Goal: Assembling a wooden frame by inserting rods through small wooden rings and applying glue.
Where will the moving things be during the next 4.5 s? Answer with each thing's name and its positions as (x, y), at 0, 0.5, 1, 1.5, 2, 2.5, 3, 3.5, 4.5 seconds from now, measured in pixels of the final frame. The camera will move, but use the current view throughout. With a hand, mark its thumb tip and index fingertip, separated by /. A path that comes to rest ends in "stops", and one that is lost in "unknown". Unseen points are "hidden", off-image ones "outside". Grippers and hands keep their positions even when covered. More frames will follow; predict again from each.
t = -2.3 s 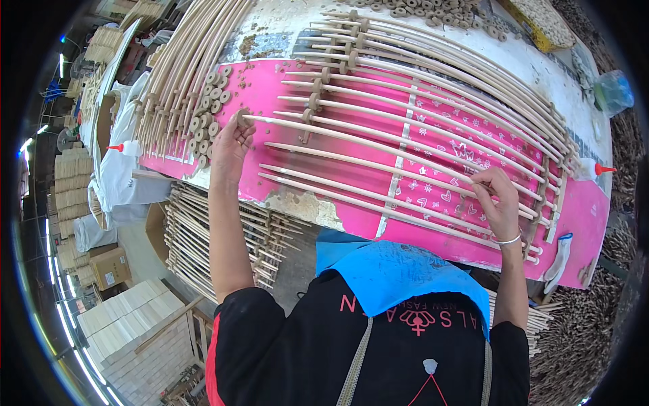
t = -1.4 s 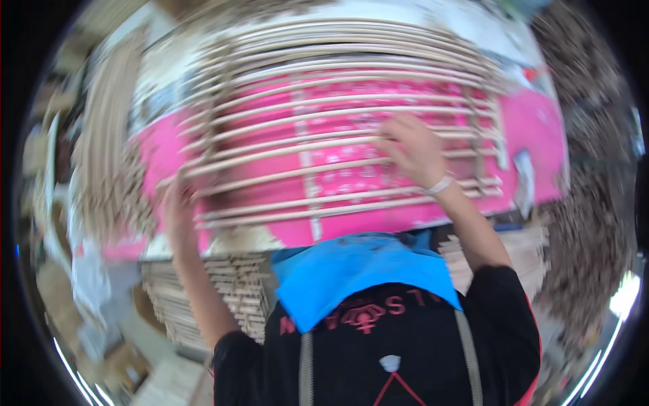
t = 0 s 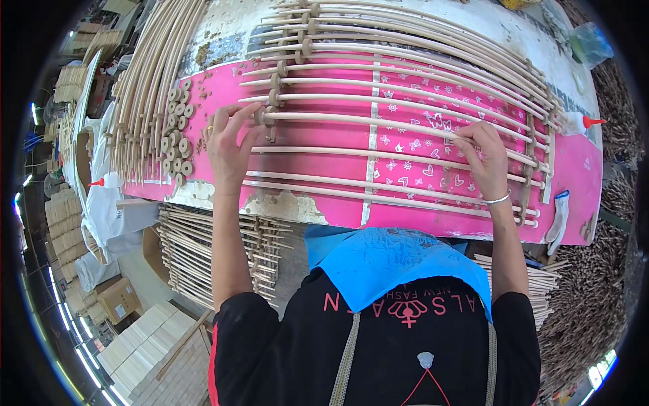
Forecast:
wooden rod with ball end: (390, 123) (392, 123) (398, 122) (408, 119) (417, 122) (428, 122) (462, 133) (471, 127) (469, 126)
small brown wooden ring: (260, 116) (256, 116) (256, 115) (256, 115) (278, 111) (290, 111) (288, 111) (285, 100) (293, 99)
left hand: (263, 128)/(258, 104) (247, 125)/(247, 105) (248, 121)/(248, 101) (250, 120)/(248, 100) (335, 121)/(344, 93) (360, 113)/(375, 99) (360, 113)/(375, 100) (356, 99)/(371, 87) (362, 102)/(379, 90)
right hand: (457, 142)/(461, 137) (444, 136)/(449, 133) (443, 133)/(448, 130) (440, 130)/(446, 126) (437, 128)/(442, 126) (471, 123)/(474, 116) (542, 162)/(546, 153) (549, 168)/(550, 160) (546, 171)/(547, 165)

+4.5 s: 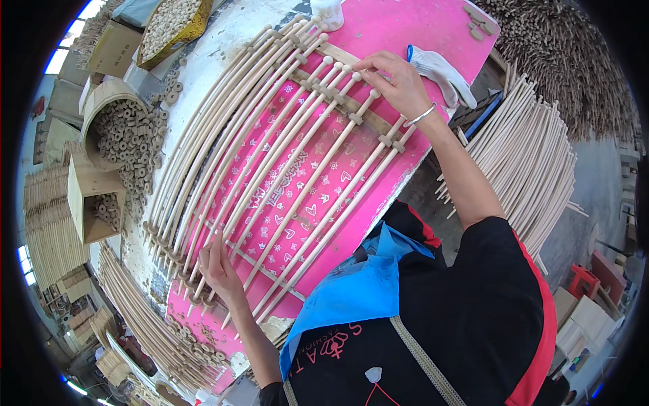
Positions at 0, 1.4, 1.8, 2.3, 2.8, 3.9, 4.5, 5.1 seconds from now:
wooden rod with ball end: (267, 173) (270, 181) (271, 181) (273, 186) (274, 185) (268, 177) (260, 192) (241, 228)
small brown wooden ring: (196, 298) (202, 302) (202, 302) (203, 311) (203, 315) (201, 304) stops
left hand: (222, 247)/(217, 230) (247, 241)/(239, 227) (253, 237)/(248, 222) (244, 242)/(241, 224) (240, 246)/(237, 230) (239, 231)/(235, 215) (240, 240)/(229, 224) (212, 353)/(205, 349)
right hand: (363, 75)/(359, 69) (361, 88)/(359, 82) (365, 80)/(363, 74) (361, 92)/(361, 100) (344, 89)/(343, 98) (362, 79)/(352, 79) (352, 119)/(346, 115) (318, 181)/(309, 177)

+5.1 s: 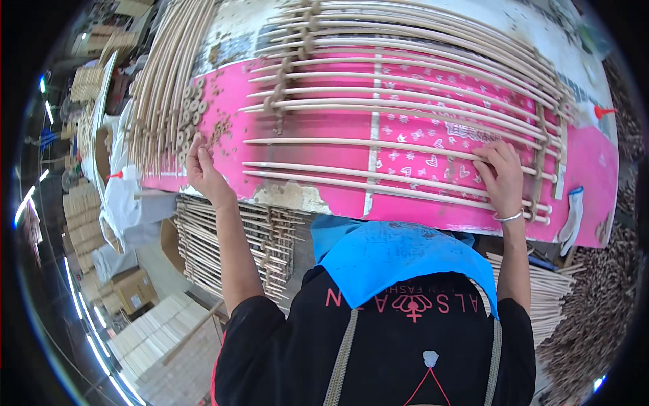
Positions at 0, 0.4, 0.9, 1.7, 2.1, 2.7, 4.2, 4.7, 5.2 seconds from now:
wooden rod with ball end: (396, 145) (394, 140) (391, 124) (388, 129) (388, 132) (375, 135) (392, 141) (346, 134) (336, 132)
small brown wooden ring: hidden hidden (196, 129) (193, 130) (221, 125) (236, 127) (242, 131) (251, 127) (254, 127)
white glue bottle with red nozzle: (586, 115) (586, 115) (586, 115) (586, 115) (586, 115) (586, 115) (570, 96) (285, 124) (270, 120)
left hand: (202, 149)/(199, 138) (202, 148)/(193, 138) (206, 133)/(200, 127) (197, 133)/(194, 126) (217, 128)/(212, 118) (230, 128)/(222, 115) (236, 131)/(238, 119) (249, 127)/(250, 118) (253, 126)/(255, 117)
right hand: (479, 163)/(480, 154) (488, 160)/(488, 153) (485, 154)/(483, 150) (478, 155)/(477, 150) (474, 154)/(473, 150) (474, 155)/(472, 150) (565, 97)/(571, 85) (311, 137)/(302, 101) (301, 125)/(292, 101)

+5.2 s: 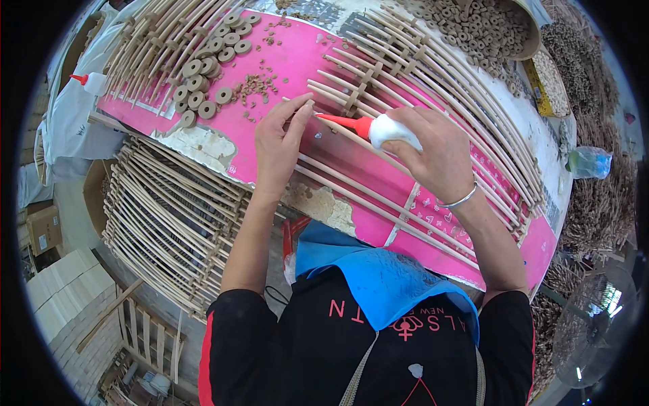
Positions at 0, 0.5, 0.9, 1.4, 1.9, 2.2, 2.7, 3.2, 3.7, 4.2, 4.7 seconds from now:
wooden rod with ball end: (396, 163) (394, 163) (394, 165) (422, 192) (402, 186) (416, 183) (428, 182) (429, 176) (428, 174) (423, 171) (424, 170)
small brown wooden ring: (305, 109) (306, 110) (305, 112) (295, 112) (279, 104) (299, 108) (311, 111) (318, 115) (324, 118) (335, 122) (327, 115)
white glue bottle with red nozzle: (390, 132) (389, 133) (388, 138) (488, 169) (530, 243) (541, 249) stops
left hand: (308, 108)/(309, 98) (308, 108)/(309, 98) (308, 110)/(309, 99) (287, 108)/(292, 97) (269, 100)/(276, 89) (287, 103)/(291, 90) (306, 107)/(288, 71) (314, 110)/(288, 72) (321, 112)/(299, 77) (320, 129)/(334, 105) (316, 122)/(333, 104)
right hand: (387, 146)/(394, 119) (386, 144)/(393, 122) (386, 148)/(392, 129) (481, 175)/(488, 154) (533, 239)/(536, 241) (518, 241)/(525, 239) (470, 222)/(475, 214) (474, 212)/(477, 211) (470, 207)/(471, 203) (466, 202)/(465, 200) (459, 200)/(465, 199)

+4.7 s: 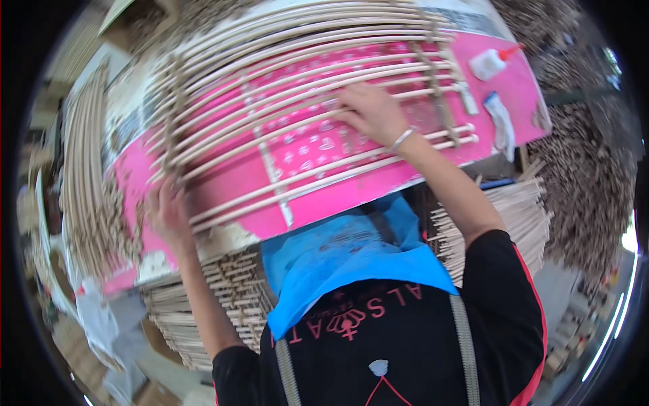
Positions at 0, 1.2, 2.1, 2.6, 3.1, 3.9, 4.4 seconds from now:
wooden rod with ball end: (302, 176) (298, 176) (282, 160) (276, 154) (276, 155) (281, 150) (283, 150)
small brown wooden ring: hidden hidden (127, 225) (153, 207) (168, 201) (187, 195) (190, 194)
left hand: (181, 190)/(174, 172) (143, 227)/(134, 219) (137, 225)/(129, 217) (148, 214)/(150, 203) (161, 206)/(152, 195) (182, 200)/(160, 189) (197, 202)/(184, 184)
right hand: (338, 116)/(346, 108) (355, 158)/(354, 148) (355, 142)/(356, 137) (353, 137)/(353, 132) (352, 138)/(349, 131) (345, 129)/(349, 125) (348, 128)/(350, 124)

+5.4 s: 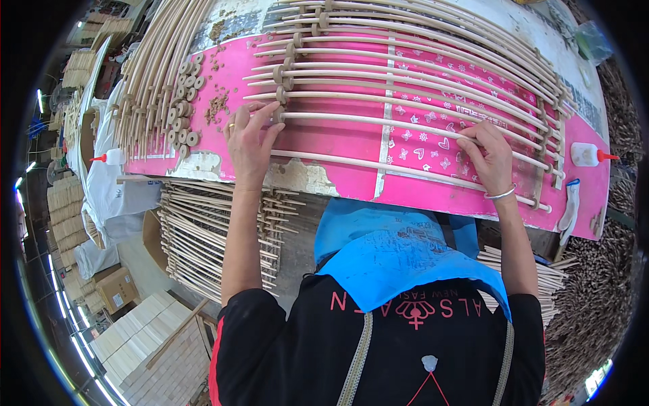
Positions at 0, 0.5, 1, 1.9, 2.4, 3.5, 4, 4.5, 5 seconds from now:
wooden rod with ball end: (393, 123) (393, 124) (395, 130) (405, 142) (397, 135) (375, 139) (379, 140) (394, 141) (408, 141)
small brown wooden ring: (277, 117) (276, 119) (274, 120) (254, 128) (267, 124) (269, 133) (270, 134) (273, 128) (262, 123)
white glue bottle with red nozzle: (586, 154) (586, 154) (586, 154) (586, 154) (585, 140) (315, 114) (319, 118) (396, 121) (583, 152)
left hand: (281, 126)/(276, 104) (278, 128)/(270, 104) (276, 130)/(273, 110) (249, 138)/(251, 118) (266, 137)/(265, 112) (269, 141)/(265, 122) (271, 141)/(266, 123) (273, 138)/(270, 118) (260, 133)/(259, 113)
right hand: (460, 141)/(465, 135) (458, 142)/(463, 134) (459, 150)/(466, 142) (538, 140)/(545, 140) (577, 133)/(581, 130) (354, 118)/(342, 94) (352, 120)/(344, 99) (411, 134)/(404, 101) (578, 149)/(585, 148)

